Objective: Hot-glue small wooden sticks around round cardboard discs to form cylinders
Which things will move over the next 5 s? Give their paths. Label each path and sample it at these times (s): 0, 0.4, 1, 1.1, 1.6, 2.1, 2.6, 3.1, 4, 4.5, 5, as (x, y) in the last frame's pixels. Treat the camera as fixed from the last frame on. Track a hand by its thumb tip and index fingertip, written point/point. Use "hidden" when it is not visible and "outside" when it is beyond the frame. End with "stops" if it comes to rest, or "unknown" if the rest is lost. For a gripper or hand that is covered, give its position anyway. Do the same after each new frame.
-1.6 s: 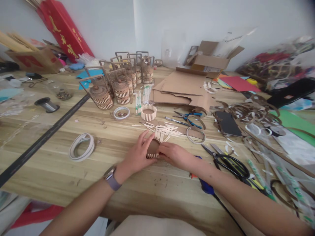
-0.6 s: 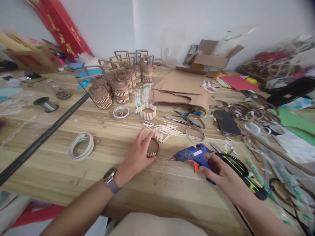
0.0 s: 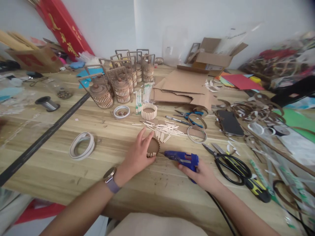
blue hot glue gun: (186, 159) (181, 162) (180, 162) (180, 162) (181, 163) (181, 162) (180, 163) (192, 157) (200, 176) stops
right hand: (178, 166)/(179, 165) (176, 166)/(179, 170) (175, 166)/(176, 169) (174, 166)/(175, 169) (174, 166)/(176, 169) (175, 166)/(176, 168) (175, 166)/(175, 168) (185, 160)/(186, 167) (170, 140)/(166, 142) (163, 150)/(160, 150) (160, 153)/(157, 156)

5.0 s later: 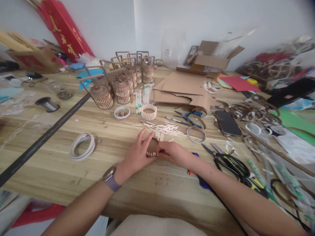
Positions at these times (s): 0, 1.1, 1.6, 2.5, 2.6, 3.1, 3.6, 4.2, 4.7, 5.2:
blue hot glue gun: (200, 176) (200, 176) (192, 155) (186, 159) (182, 160) (179, 161) (178, 161) (177, 161) (189, 154) (192, 167)
right hand: (159, 154)/(157, 156) (198, 163)/(203, 169) (195, 167)/(197, 167) (176, 165)/(176, 165) (175, 165)/(173, 164) (172, 165)/(174, 167) (171, 165)/(172, 166) (171, 165)/(172, 166) (180, 157)/(179, 163) (194, 170)/(203, 180)

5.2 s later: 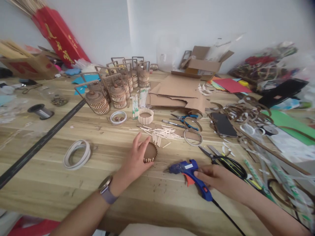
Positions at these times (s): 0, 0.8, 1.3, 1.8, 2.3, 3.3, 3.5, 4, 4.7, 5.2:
blue hot glue gun: (190, 170) (197, 185) (197, 185) (197, 185) (197, 185) (199, 160) (185, 161) (177, 168) stops
small wooden stick: (166, 145) (166, 147) (156, 158) (154, 157) hidden hidden hidden hidden hidden hidden
right hand: (192, 173)/(202, 184) (169, 150)/(165, 150) (158, 159)/(155, 161) (156, 157)/(155, 161) (159, 156)/(158, 153) (188, 168)/(185, 169) (176, 168)/(174, 166) (171, 171)/(173, 175) stops

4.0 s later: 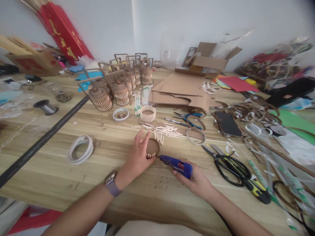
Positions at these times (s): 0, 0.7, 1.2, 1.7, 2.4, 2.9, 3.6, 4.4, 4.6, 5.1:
blue hot glue gun: (179, 166) (178, 166) (178, 165) (178, 166) (191, 166) (198, 182) stops
small wooden stick: hidden hidden hidden hidden hidden hidden (157, 124) (157, 153) (156, 154) hidden
right hand: (173, 169)/(175, 173) (172, 169)/(173, 172) (172, 169)/(173, 172) (172, 170)/(173, 172) (185, 164)/(196, 184) (172, 139)/(172, 141) (161, 132)/(158, 131) (159, 153)/(157, 156) (158, 153)/(158, 156) (165, 152)/(160, 147)

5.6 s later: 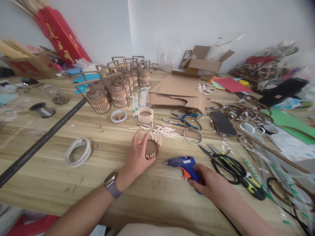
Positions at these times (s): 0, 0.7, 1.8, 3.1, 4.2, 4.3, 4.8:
blue hot glue gun: (187, 166) (185, 160) (179, 162) (191, 159) (189, 165) stops
small wooden stick: hidden hidden hidden hidden hidden (167, 136) (158, 156)
right hand: (192, 180)/(194, 177) (175, 164)/(176, 164) (172, 167)/(172, 168) (183, 160)/(187, 172) (170, 136)/(167, 137) (169, 138)/(166, 139) (160, 156)/(157, 158)

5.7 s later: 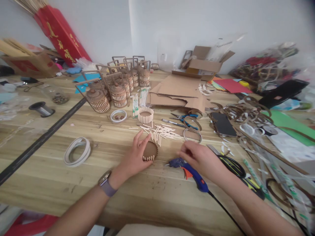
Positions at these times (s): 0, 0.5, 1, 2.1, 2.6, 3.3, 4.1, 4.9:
blue hot glue gun: (189, 168) (187, 163) (184, 161) (178, 166) (177, 166) (179, 163) (190, 160) (191, 159)
right hand: (178, 153)/(183, 158) (192, 174)/(193, 170) (175, 167)/(174, 165) (172, 170)/(172, 171) (172, 170)/(171, 171) (173, 166)/(172, 166) (189, 152)/(198, 159) (174, 131)/(172, 131)

